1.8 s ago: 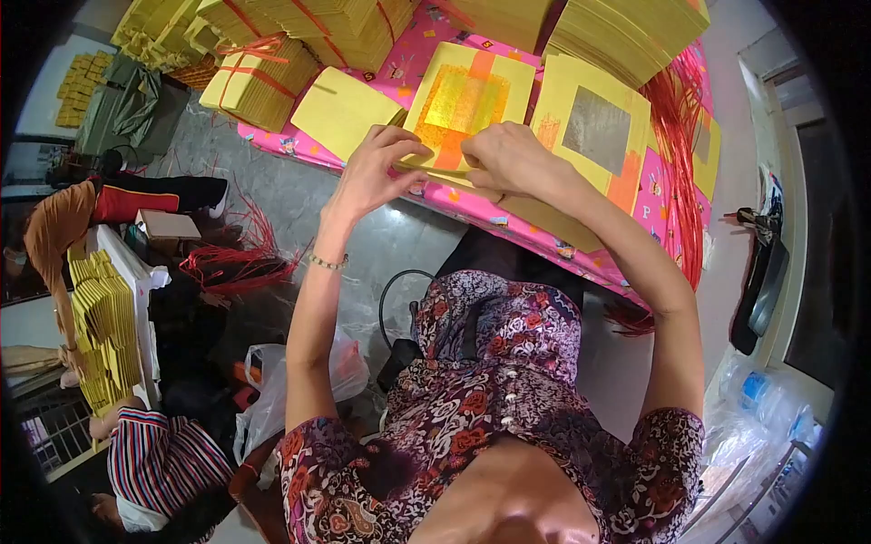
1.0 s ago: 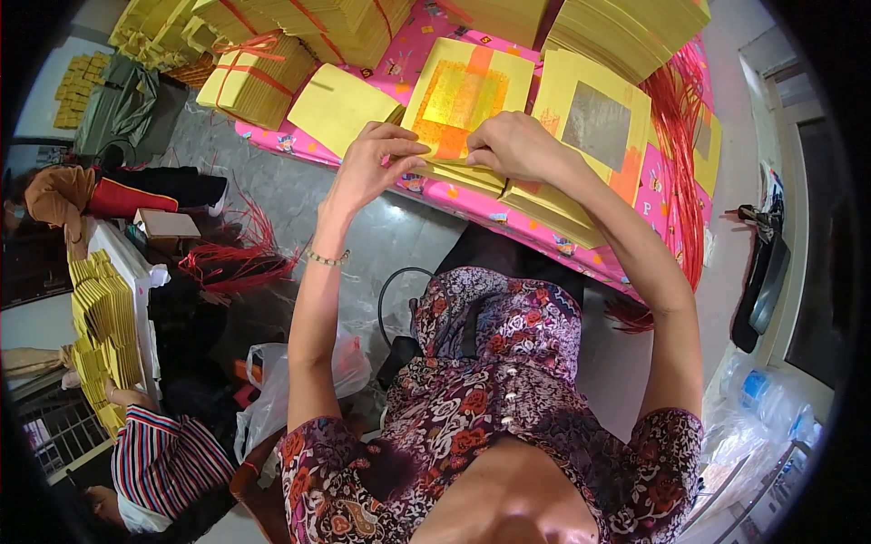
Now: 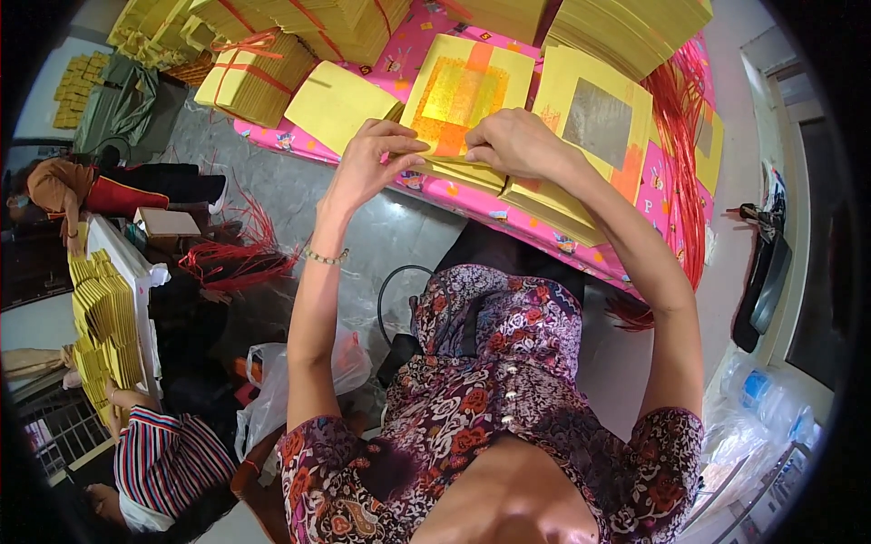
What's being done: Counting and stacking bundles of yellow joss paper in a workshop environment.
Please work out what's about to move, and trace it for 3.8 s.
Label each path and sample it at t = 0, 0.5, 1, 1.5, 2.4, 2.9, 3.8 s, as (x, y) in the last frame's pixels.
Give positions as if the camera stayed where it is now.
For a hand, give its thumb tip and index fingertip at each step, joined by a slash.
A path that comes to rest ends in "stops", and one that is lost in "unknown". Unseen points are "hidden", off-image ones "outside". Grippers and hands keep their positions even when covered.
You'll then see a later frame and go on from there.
small bunch of yellow gold-foil joss paper: (464, 95) (464, 95) (466, 93) (439, 52) (565, 115) (577, 126) (586, 169)
left hand: (415, 160)/(422, 146) (416, 161)/(423, 145) (438, 162)/(432, 135) (401, 86)/(408, 70) (546, 120)/(522, 56) (558, 127)/(552, 83) (565, 161)/(560, 113)
right hand: (473, 156)/(481, 151) (473, 155)/(481, 151) (472, 151)/(481, 146) (499, 111)/(530, 54) (567, 156)/(565, 108) (584, 152)/(592, 110) (607, 164)/(608, 134)

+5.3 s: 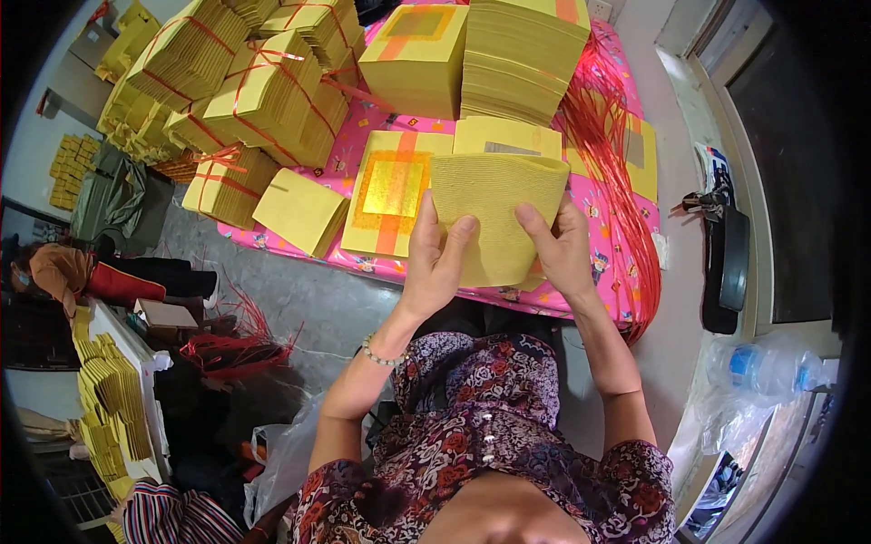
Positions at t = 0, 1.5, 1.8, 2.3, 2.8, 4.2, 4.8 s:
small bunch of yellow gold-foil joss paper: (495, 215) (433, 217) (405, 205) (346, 195) (288, 209) (302, 210) (297, 208)
left hand: (471, 217)/(463, 181) (409, 208)/(403, 178) (380, 201)/(377, 175) (329, 203)/(320, 181) (271, 219)/(271, 208) (293, 213)/(286, 210) (286, 214)/(253, 209)
right hand: (520, 212)/(516, 185) (471, 229)/(468, 228) (453, 236)/(455, 235) (424, 224)/(434, 230) (401, 204)/(406, 193) (413, 229)/(419, 212) (422, 257)/(414, 225)

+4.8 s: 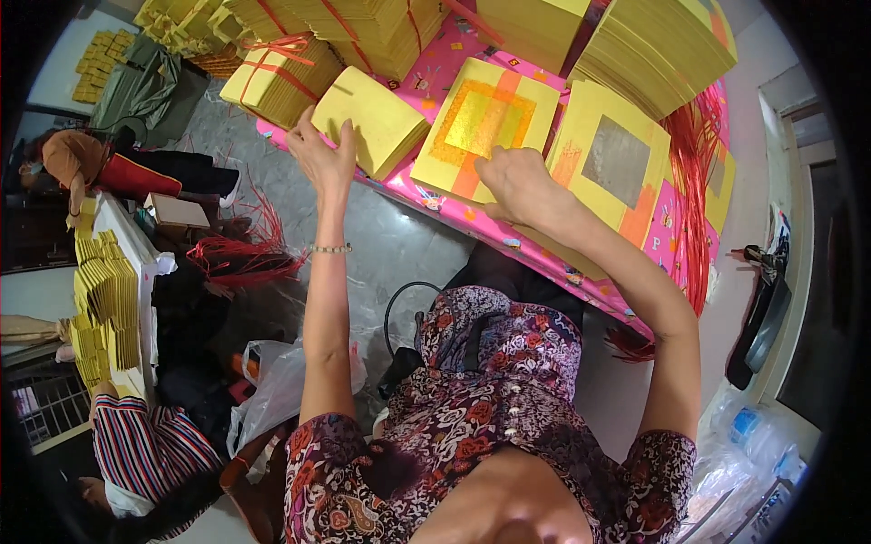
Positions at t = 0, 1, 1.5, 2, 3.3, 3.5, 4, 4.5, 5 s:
small bunch of yellow gold-foil joss paper: (483, 125) (488, 125) (488, 125) (488, 125) (502, 112) (553, 134) (571, 164) (585, 175) (590, 183)
left hand: (345, 123)/(306, 110) (442, 183)/(447, 172) (442, 185)/(446, 172) (442, 185)/(447, 172) (478, 135)/(491, 107) (528, 158)/(529, 127) (561, 174)/(558, 123) (568, 180)/(568, 138) (574, 181)/(573, 138)
right hand: (493, 208)/(494, 171) (497, 184)/(504, 181) (498, 183)/(502, 181) (498, 183)/(502, 180) (560, 145)/(569, 101) (582, 177)/(562, 124) (596, 188)/(586, 150) (605, 193)/(600, 162) (613, 193)/(608, 161)

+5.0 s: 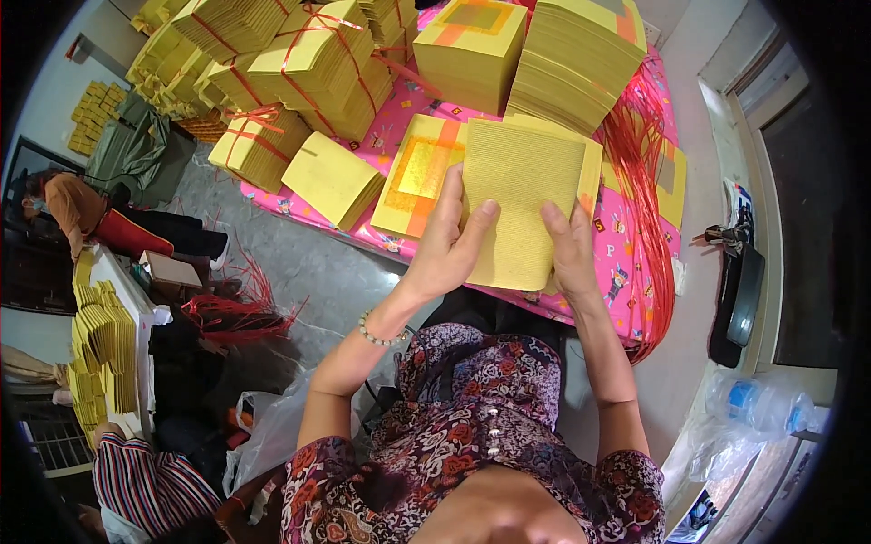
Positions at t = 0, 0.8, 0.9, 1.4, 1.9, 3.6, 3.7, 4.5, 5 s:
small bunch of yellow gold-foil joss paper: (520, 203) (506, 200) (503, 198) (501, 195) (516, 198) (463, 231) (461, 231) (402, 203) (331, 196)
left hand: (495, 201)/(490, 165) (488, 173)/(491, 151) (486, 170)/(489, 151) (488, 170)/(491, 154) (496, 192)/(486, 154) (441, 209)/(440, 177) (439, 209)/(438, 178) (384, 191)/(381, 167) (313, 202)/(309, 189)
right hand: (537, 205)/(533, 179) (532, 183)/(523, 169) (529, 179)/(518, 167) (526, 175)/(521, 160) (536, 203)/(540, 171) (498, 219)/(491, 219) (497, 219)/(490, 219) (454, 239)/(470, 253) (398, 209)/(410, 220)

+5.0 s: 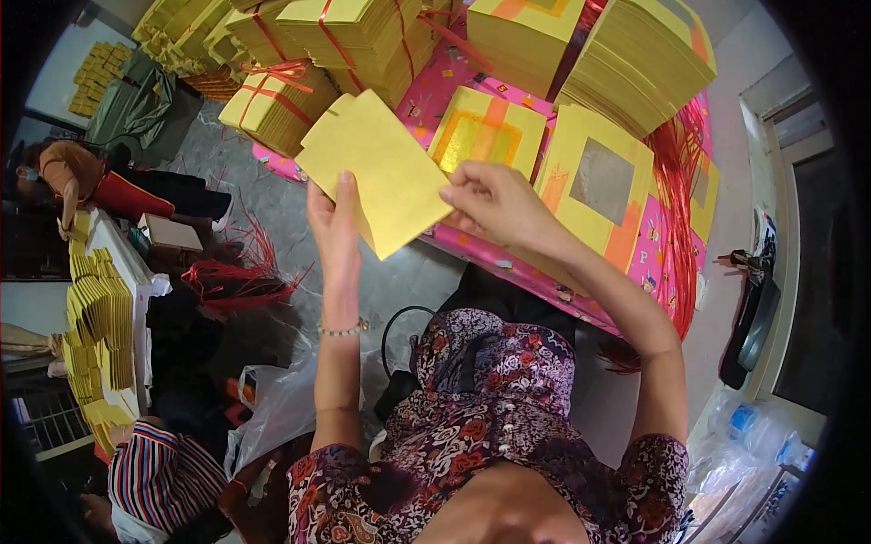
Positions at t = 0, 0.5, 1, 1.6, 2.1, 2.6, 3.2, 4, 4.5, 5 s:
small bunch of yellow gold-foil joss paper: (377, 171) (354, 142) (359, 144) stops
small bunch of yellow gold-foil joss paper: (485, 143) (485, 143) (485, 143) (485, 143) (479, 156) (482, 155) (482, 154) (522, 135) (602, 207) (605, 236)
left hand: (344, 173)/(339, 157) (335, 139)/(324, 135) (340, 141)/(330, 138) (344, 143)/(303, 140) (429, 209)/(422, 182) (433, 208)/(434, 195) (436, 212)/(435, 195) (458, 154)/(471, 133) (515, 197)/(489, 144) (527, 213)/(515, 157)
right hand: (447, 191)/(455, 203) (401, 134)/(422, 149) (408, 138)/(431, 153) (474, 232)/(482, 195) (482, 214)/(494, 202) (479, 207)/(489, 200) (479, 203)/(487, 197) (534, 169)/(554, 127) (551, 219)/(540, 174) (557, 225)/(555, 187)

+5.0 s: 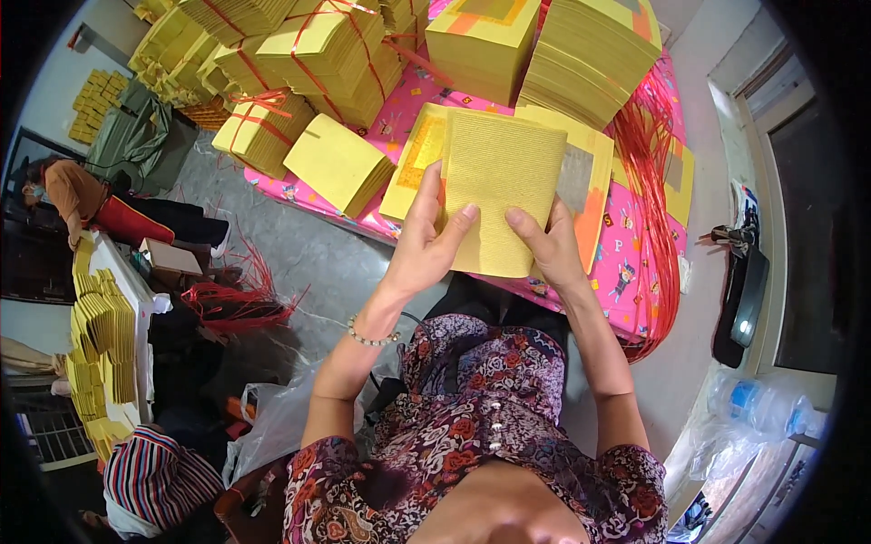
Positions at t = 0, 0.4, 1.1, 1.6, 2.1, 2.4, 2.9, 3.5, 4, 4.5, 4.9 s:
small bunch of yellow gold-foil joss paper: (499, 190) (497, 205) (508, 217) (495, 200) (492, 193) (492, 191) (497, 204) (485, 234) (465, 222) (413, 204) (352, 208)
left hand: (477, 204)/(463, 156) (477, 208)/(464, 161) (489, 213)/(481, 174) (482, 181)/(477, 152) (480, 168)/(482, 156) (482, 172)/(482, 152) (479, 193)/(469, 155) (468, 218)/(462, 188) (443, 206)/(436, 177) (386, 200)/(377, 176) (332, 217)/(325, 199)
right hand: (509, 214)/(508, 181) (508, 224)/(511, 190) (526, 217)/(526, 191) (514, 181)/(507, 169) (511, 169)/(498, 165) (511, 176)/(509, 158) (518, 198)/(512, 176) (534, 195)/(523, 190) (493, 227)/(487, 227) (465, 239)/(466, 245) (423, 239)/(434, 247)

